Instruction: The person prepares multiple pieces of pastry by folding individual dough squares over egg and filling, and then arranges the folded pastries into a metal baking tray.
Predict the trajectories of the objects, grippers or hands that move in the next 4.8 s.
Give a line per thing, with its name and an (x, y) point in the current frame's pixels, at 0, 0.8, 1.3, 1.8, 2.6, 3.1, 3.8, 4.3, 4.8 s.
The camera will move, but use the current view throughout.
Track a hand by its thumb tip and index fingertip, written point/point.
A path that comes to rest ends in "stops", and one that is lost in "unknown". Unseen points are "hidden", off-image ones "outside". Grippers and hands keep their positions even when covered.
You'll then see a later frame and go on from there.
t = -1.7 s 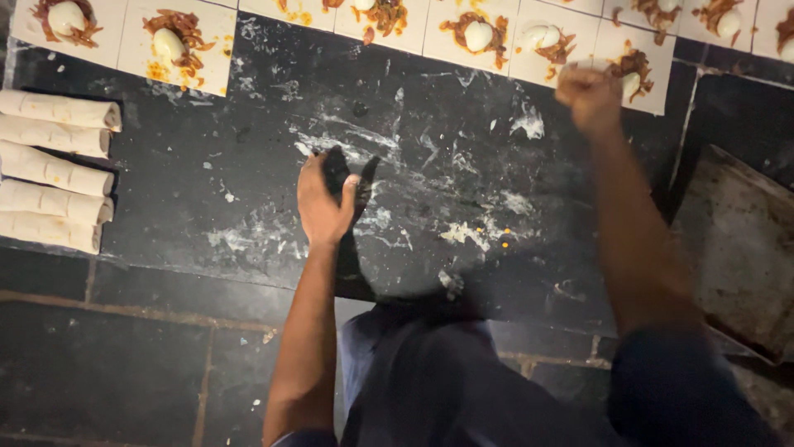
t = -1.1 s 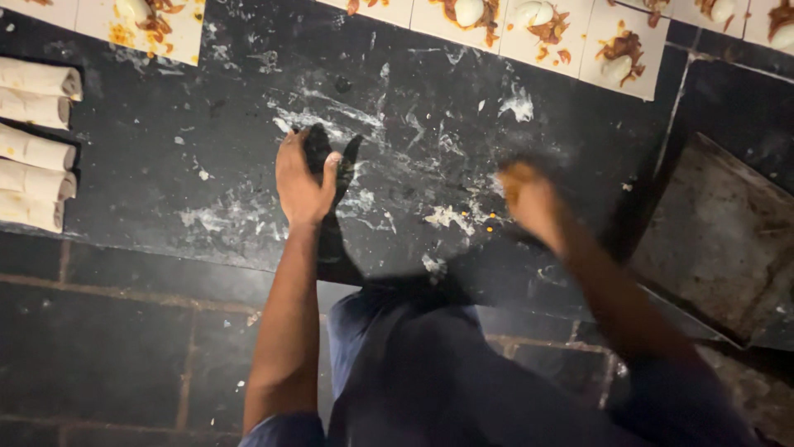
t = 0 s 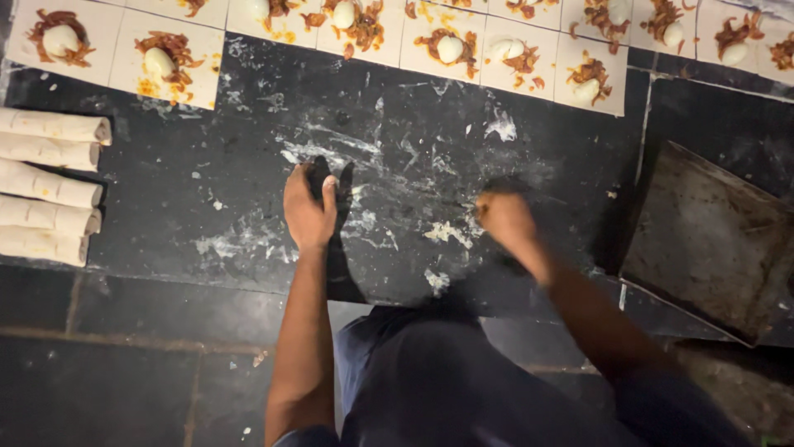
left hand: (332, 175)/(307, 160) (335, 180)/(308, 163) (336, 180)/(309, 161) (338, 179)/(309, 162) (337, 177)/(310, 160) (337, 174)/(309, 158) (338, 176)/(314, 160) (497, 91)/(504, 68) (519, 56)/(540, 40)
right hand: (479, 208)/(478, 202) (509, 114)/(511, 111) (502, 169)/(499, 162) (559, 53)/(554, 47) (487, 85)/(494, 74) (538, 95)/(541, 90) (540, 88)/(543, 80) (542, 28)/(547, 20) (539, 38)/(539, 28)

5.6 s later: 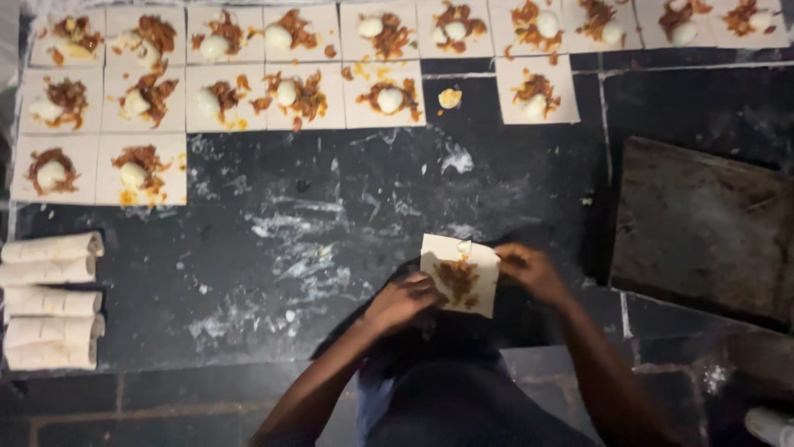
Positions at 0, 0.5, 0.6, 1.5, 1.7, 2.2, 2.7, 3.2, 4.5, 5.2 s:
dough square with filling: (459, 276) (438, 293) (437, 294) (439, 295) (439, 295) (438, 293) (441, 294) (442, 295) (434, 294) (425, 298)
boiled egg half: (450, 98) (447, 103) (450, 105) (444, 187) (452, 268) (442, 295) (442, 295) (442, 295) hidden hidden
left hand: (427, 308)/(438, 297) (404, 332)/(412, 315) (402, 328)/(404, 308) (407, 331)/(407, 311) (407, 331)/(407, 309) (406, 327)/(409, 308) (409, 322)/(410, 307) (424, 318)/(435, 308) (450, 310)/(453, 273) (419, 298)/(393, 271)
right hand: (499, 262)/(495, 250) (440, 115)/(429, 85) (442, 118)/(437, 99) (441, 199)/(437, 189) (454, 274)/(443, 263) (458, 267)/(446, 254) (472, 273)/(471, 259) (474, 282)/(480, 270) (461, 297)/(459, 289) (441, 295)/(431, 290)

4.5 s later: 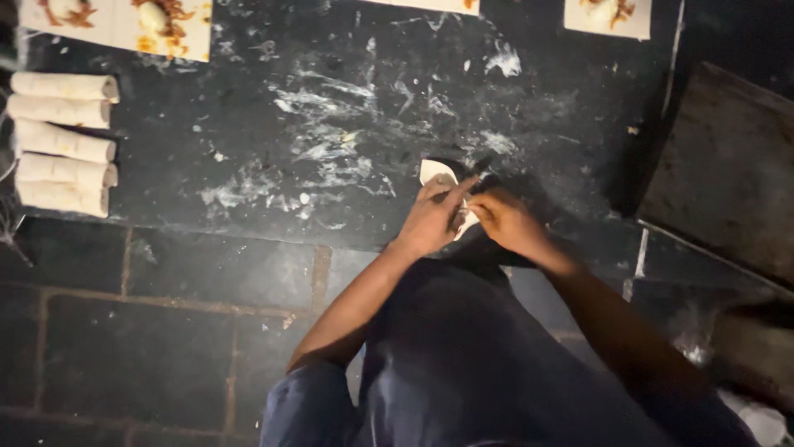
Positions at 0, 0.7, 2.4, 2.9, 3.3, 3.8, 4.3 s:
dough square with filling: (449, 199) (439, 202) (315, 201) stops
dough square with filling: (607, 14) (607, 14) (607, 14) (607, 14) outside (604, 36) (496, 197)
left hand: (462, 216)/(474, 175) (432, 203)/(411, 170) (418, 202)/(401, 191) (414, 199)/(393, 189) (414, 197)/(391, 187) (412, 198)/(392, 189) (445, 239)/(443, 223)
right hand: (474, 208)/(474, 201) (456, 203)/(446, 196) (633, 25)/(646, 12) (632, 6)/(638, 0) outside (595, 63)/(608, 39) (516, 230)/(513, 212)

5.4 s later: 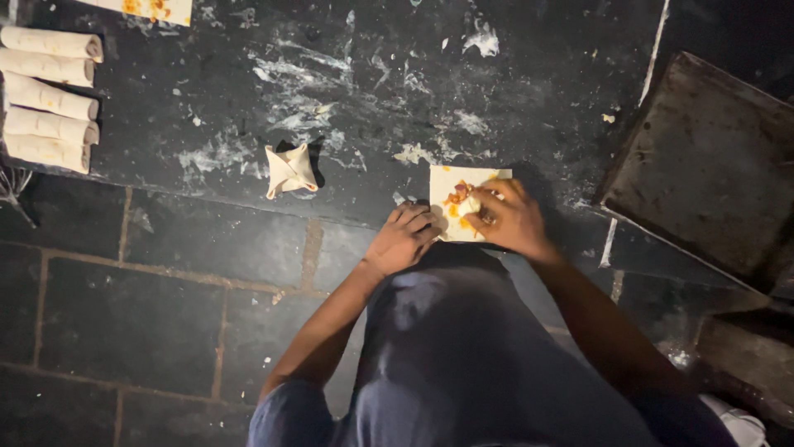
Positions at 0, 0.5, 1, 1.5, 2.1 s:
dough square with filling: (468, 204) (476, 205) (473, 207) (471, 203) (448, 204)
left hand: (433, 242)/(440, 230) (472, 207)/(470, 171) (477, 208)/(483, 181) (478, 227)/(490, 187) (442, 206)/(428, 175)
right hand: (470, 215)/(477, 193) (486, 199)/(490, 191) (511, 244)/(504, 229) (487, 200)/(486, 192) (468, 207)/(462, 199)

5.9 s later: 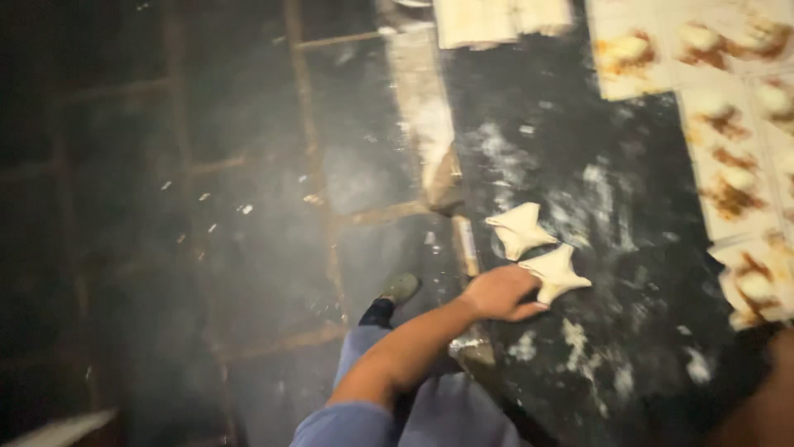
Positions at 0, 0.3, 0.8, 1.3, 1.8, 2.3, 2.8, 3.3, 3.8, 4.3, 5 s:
dough square with filling: (754, 281) (756, 287) (760, 286) (764, 286) (765, 285) (727, 325) (555, 411) (564, 432) stops
left hand: (544, 312)/(535, 292) (543, 314)/(537, 292) (544, 312)/(540, 291) (545, 313)/(542, 291) (544, 312)/(540, 291) (542, 311)/(540, 291) (529, 366)/(545, 349) (536, 420)/(576, 396) (516, 388)/(534, 396) (562, 427)/(600, 427) (556, 434)/(587, 440)
right hand: (767, 295)/(773, 298) (776, 303)/(784, 306) outside outside/(783, 299) (763, 313)/(767, 310) (697, 353)/(703, 346) outside/(536, 439) outside outside (549, 439)/(560, 436) (542, 440)/outside

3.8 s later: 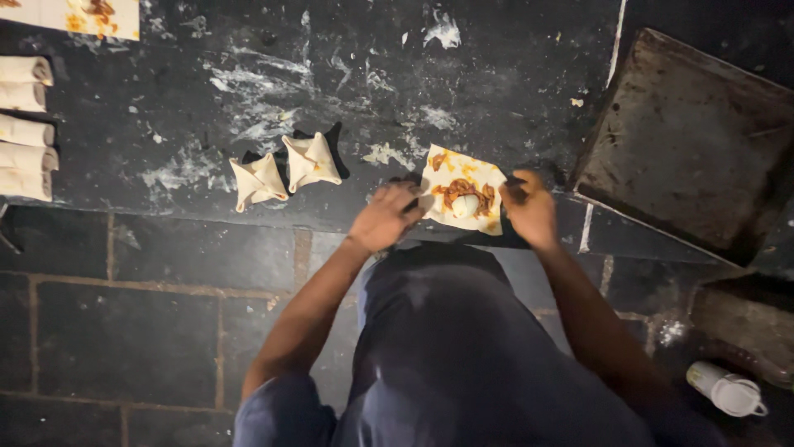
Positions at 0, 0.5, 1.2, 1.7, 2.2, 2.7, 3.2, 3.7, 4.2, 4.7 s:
dough square with filling: (463, 191) (457, 189) (462, 191) (461, 186) (457, 188) (450, 201) (337, 187) stops
left hand: (415, 222)/(425, 209) (462, 190)/(468, 156) (464, 199)/(475, 173) (473, 206)/(487, 169) (444, 210)/(450, 184) (443, 208)/(433, 174) (343, 208)/(333, 198) (289, 255)/(277, 243) (273, 252)/(264, 243) (234, 81)/(234, 50)
right hand: (500, 190)/(514, 178) (470, 204)/(472, 192) (473, 209)/(495, 184) (488, 209)/(481, 199) (468, 161)/(471, 153) (470, 217)/(451, 203) (403, 100)/(398, 84) outside outside outside

